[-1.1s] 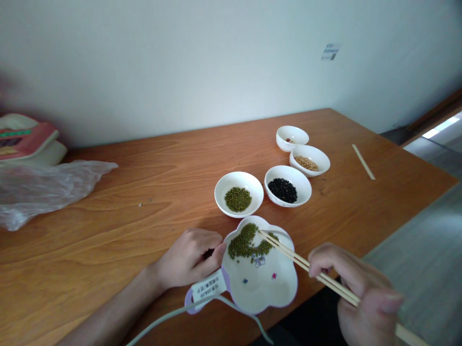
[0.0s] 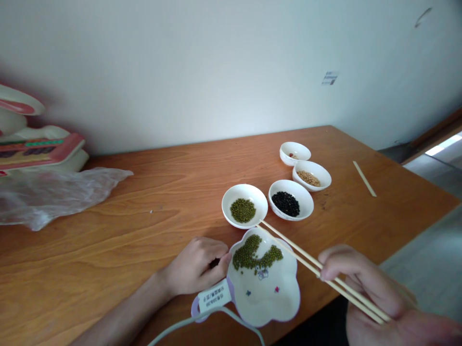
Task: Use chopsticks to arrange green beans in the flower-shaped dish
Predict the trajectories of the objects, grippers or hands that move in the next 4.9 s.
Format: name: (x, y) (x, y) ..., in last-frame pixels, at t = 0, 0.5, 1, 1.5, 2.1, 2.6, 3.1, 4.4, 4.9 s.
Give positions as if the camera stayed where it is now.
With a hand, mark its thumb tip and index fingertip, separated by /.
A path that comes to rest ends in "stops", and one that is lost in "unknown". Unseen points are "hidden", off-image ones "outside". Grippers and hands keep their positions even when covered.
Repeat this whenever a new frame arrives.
pair of wooden chopsticks: (323, 272) (313, 281) (309, 278) (313, 280) (314, 280) (315, 281) (313, 281) (316, 283) (314, 280)
right hand: outside/(328, 283) (403, 329)/(317, 294) (397, 326)/(313, 291) (403, 327)/(318, 296) (395, 319)/(316, 290) (394, 318)/(316, 292) (386, 310)/(315, 291) (404, 326)/(321, 297) unknown

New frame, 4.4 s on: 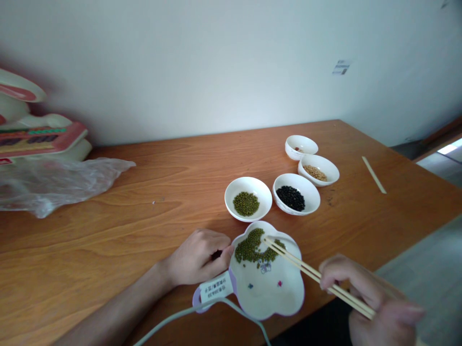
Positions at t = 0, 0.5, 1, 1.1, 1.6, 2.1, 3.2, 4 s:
pair of wooden chopsticks: (323, 280) (321, 276) (319, 272) (319, 272) (317, 279) (315, 277) (336, 275) (317, 279)

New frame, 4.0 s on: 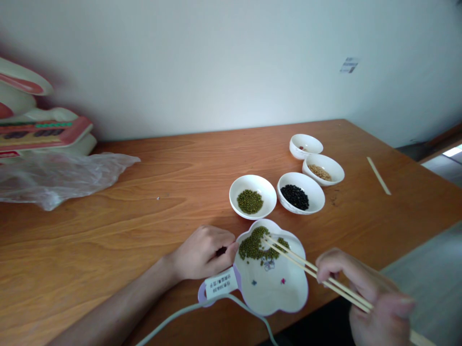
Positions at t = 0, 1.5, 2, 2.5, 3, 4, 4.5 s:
pair of wooden chopsticks: (323, 278) (334, 281) (337, 281) (349, 273) (338, 281) (344, 283) hidden
right hand: (427, 332)/(323, 288) (447, 338)/(336, 294) (441, 323)/(341, 295) outside/(365, 287) outside/(343, 296) outside/(350, 297) unknown

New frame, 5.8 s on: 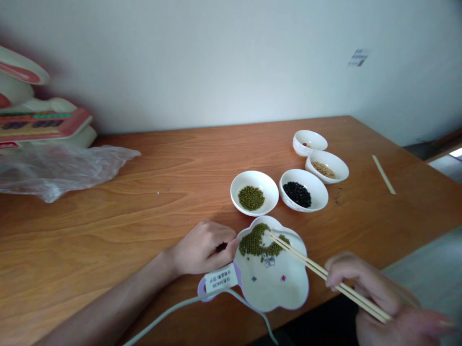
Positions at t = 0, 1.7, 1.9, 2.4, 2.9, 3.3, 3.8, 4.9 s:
pair of wooden chopsticks: (330, 278) (360, 292) (375, 302) (386, 306) (392, 314) (351, 325) (346, 317) (319, 309)
pile of green mung beans: (257, 243) (257, 243) (257, 243) (259, 241) (262, 235) (267, 239) stops
left hand: (237, 245)/(224, 254) (242, 249)/(223, 256) (243, 246)/(223, 252) (244, 268)/(221, 298) (240, 257)/(217, 287) (239, 268)/(219, 296) (239, 272)/(224, 298) (240, 268)/(224, 299)
right hand: outside/(333, 290) outside/(367, 294) outside/(366, 283) outside/(378, 316) outside/(392, 328) outside/(343, 341) outside/(335, 327) (330, 311)/(310, 317)

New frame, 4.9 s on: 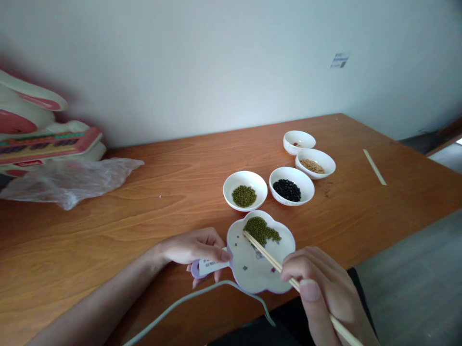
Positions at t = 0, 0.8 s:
pair of wooden chopsticks: (292, 281) (302, 284)
right hand: (300, 281)/(285, 289) (335, 308)/(308, 302)

